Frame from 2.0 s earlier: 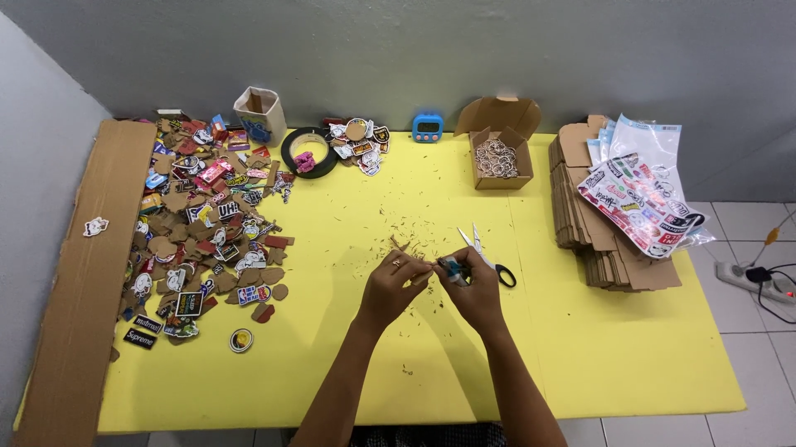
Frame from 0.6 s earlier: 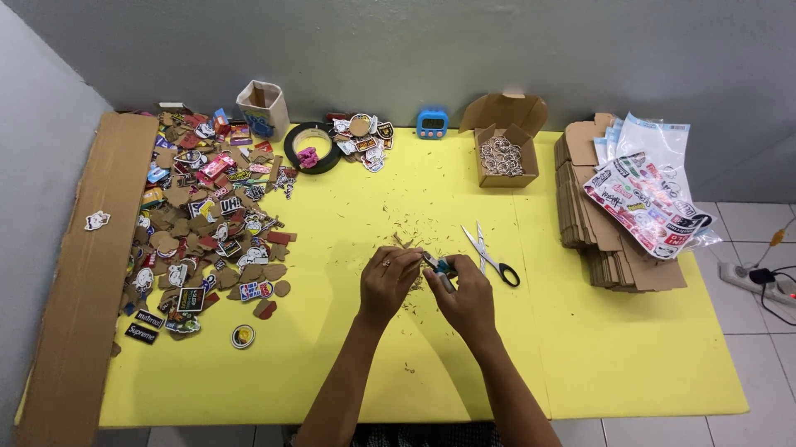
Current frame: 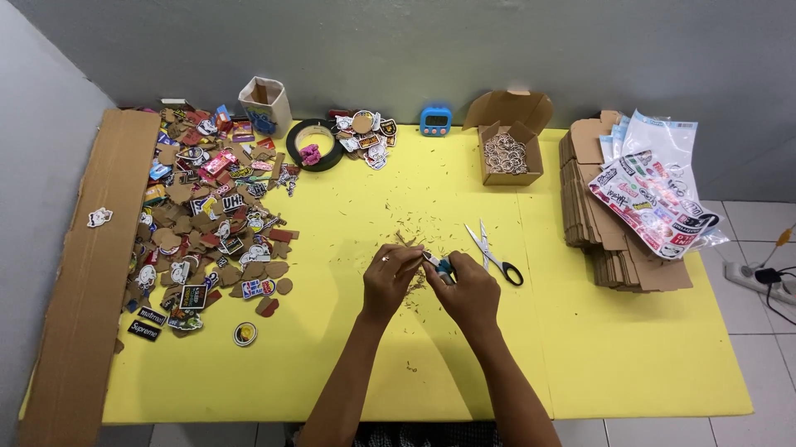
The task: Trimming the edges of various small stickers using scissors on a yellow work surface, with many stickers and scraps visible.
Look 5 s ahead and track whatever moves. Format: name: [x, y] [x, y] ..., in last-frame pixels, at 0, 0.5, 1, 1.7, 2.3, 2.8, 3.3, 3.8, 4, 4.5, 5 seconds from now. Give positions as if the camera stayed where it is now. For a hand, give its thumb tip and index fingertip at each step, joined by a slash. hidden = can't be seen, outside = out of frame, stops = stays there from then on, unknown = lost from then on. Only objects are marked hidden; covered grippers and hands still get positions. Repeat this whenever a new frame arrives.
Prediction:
right hand: [425, 266]/[446, 272] [422, 266]/[444, 271] [420, 265]/[443, 269] [420, 266]/[441, 269] [421, 264]/[439, 274] [426, 268]/[447, 259] [432, 278]/[442, 256] [433, 282]/[437, 246] [430, 283]/[435, 246] [426, 279]/[440, 259] [424, 269]/[447, 268]

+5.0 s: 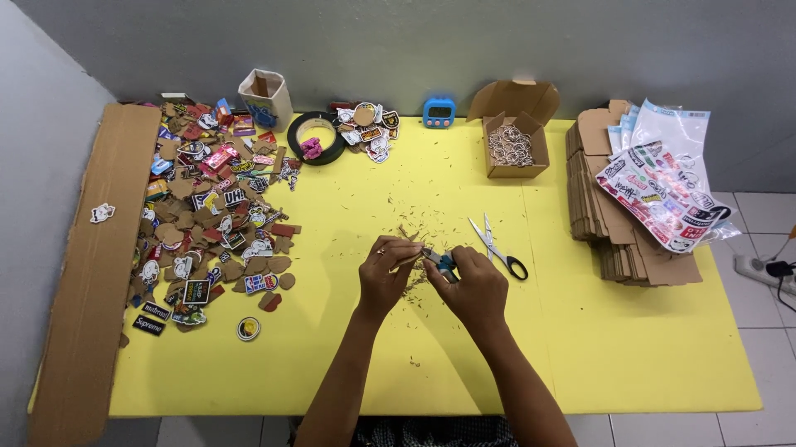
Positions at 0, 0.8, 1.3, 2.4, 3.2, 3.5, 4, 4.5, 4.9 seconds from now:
teal-handled cutting pliers: [444, 262] [440, 260] [441, 261] [450, 251] [450, 251] [452, 248] [451, 258] stops
left hand: [419, 249]/[420, 254] [417, 249]/[418, 250] [418, 252]/[419, 253] [416, 250]/[418, 250] [433, 259]/[431, 262] [425, 255]/[429, 257] stops

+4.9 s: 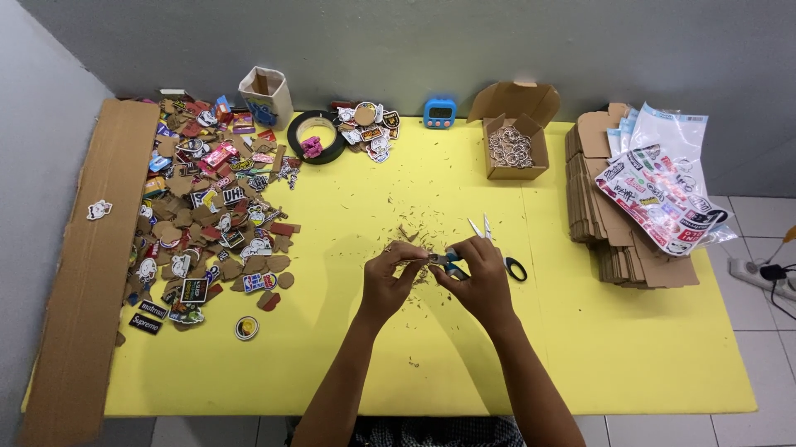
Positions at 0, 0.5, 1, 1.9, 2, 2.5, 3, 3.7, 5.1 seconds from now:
teal-handled cutting pliers: [450, 261] [455, 260] [464, 260] [531, 250] [537, 252] [538, 256] [543, 265] stops
black-handled scissors: [495, 253] [495, 253] [495, 253] [495, 253] [495, 253] [495, 253] [492, 264] [490, 260] [511, 255]
left hand: [424, 258]/[426, 258] [432, 260]/[431, 259] [429, 279]/[428, 258] [363, 218]/[351, 206] [359, 231]/[350, 218] [354, 239]/[351, 231] [351, 241]/[351, 233] stops
right hand: [433, 267]/[451, 255] [434, 266]/[442, 259] [448, 266]/[452, 259] [510, 252]/[528, 245] [521, 250]/[544, 242] [514, 262]/[532, 248] [488, 283]/[512, 261] [521, 268]/[473, 255] [510, 263]/[501, 241]

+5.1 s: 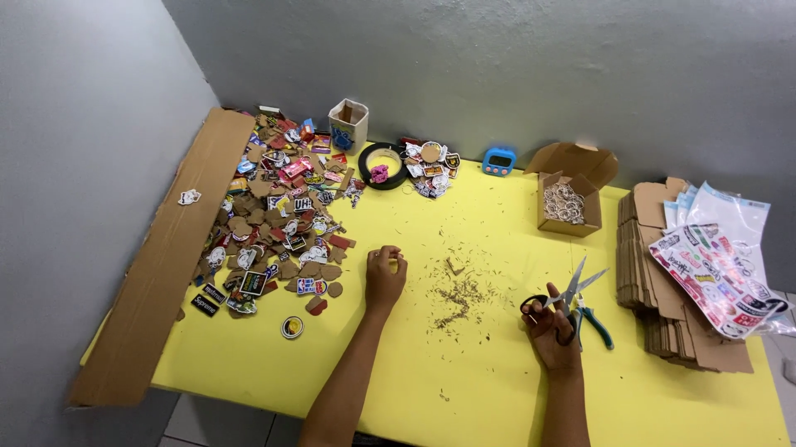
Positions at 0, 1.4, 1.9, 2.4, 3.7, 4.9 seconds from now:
black-handled scissors: [566, 299] [572, 303] [571, 300] [569, 300] [482, 313] [480, 300]
green cardboard-backed sticker: hidden hidden hidden [328, 191] [465, 291] [463, 283]
left hand: [399, 258]/[400, 252] [343, 218]/[329, 196] [317, 204]/[326, 199] [328, 192]/[330, 189] [472, 293]/[472, 285] [474, 283]/[471, 280]
right hand: [556, 312]/[549, 288] [557, 304]/[558, 287] [555, 303]/[556, 285] [553, 302]/[553, 285] [469, 337]/[461, 311] [466, 324]/[459, 303]

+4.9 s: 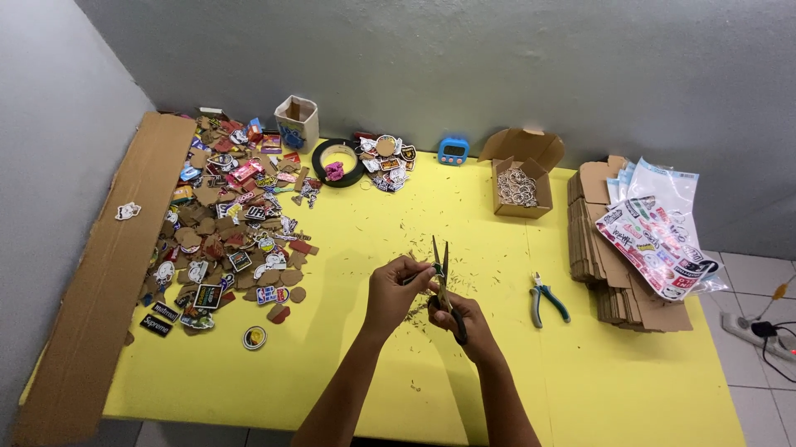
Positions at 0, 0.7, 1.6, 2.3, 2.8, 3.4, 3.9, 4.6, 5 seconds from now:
black-handled scissors: [443, 287] [436, 288] [445, 293] [474, 274] [472, 277] [458, 285] [476, 272] [481, 271] [483, 273]
green cardboard-backed sticker: [424, 272] [417, 271] [424, 272] [422, 288] [428, 278] [429, 281] [430, 291] [427, 280] [432, 273]
left hand: [434, 270]/[432, 268] [427, 271]/[424, 268] [430, 273]/[426, 271] [433, 295]/[428, 275] [434, 281]/[425, 278] [427, 276]/[431, 273] [436, 293]/[435, 286] [435, 279]/[425, 268] [446, 287]/[436, 279]
right hand: [431, 312]/[422, 291] [428, 312]/[422, 288] [431, 318]/[425, 294] [445, 295]/[453, 270] [441, 294]/[450, 276] [435, 306]/[439, 281] [445, 291]/[456, 266] [448, 287]/[460, 268] [451, 284]/[462, 270]

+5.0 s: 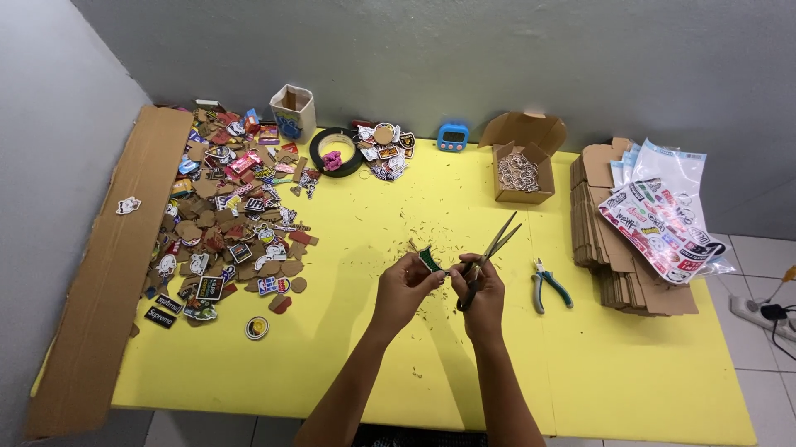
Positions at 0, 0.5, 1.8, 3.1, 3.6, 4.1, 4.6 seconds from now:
black-handled scissors: [483, 261] [485, 260] [442, 286] stops
left hand: [444, 276]/[435, 268] [441, 273]/[433, 269] [433, 266]/[426, 261] [439, 279]/[430, 255] [439, 279]/[428, 255] [439, 280]/[427, 250] [428, 264]/[426, 251]
right hand: [450, 272]/[461, 258] [452, 272]/[464, 256] [427, 308]/[424, 294] [432, 310]/[431, 309] [431, 306]/[433, 310] stops

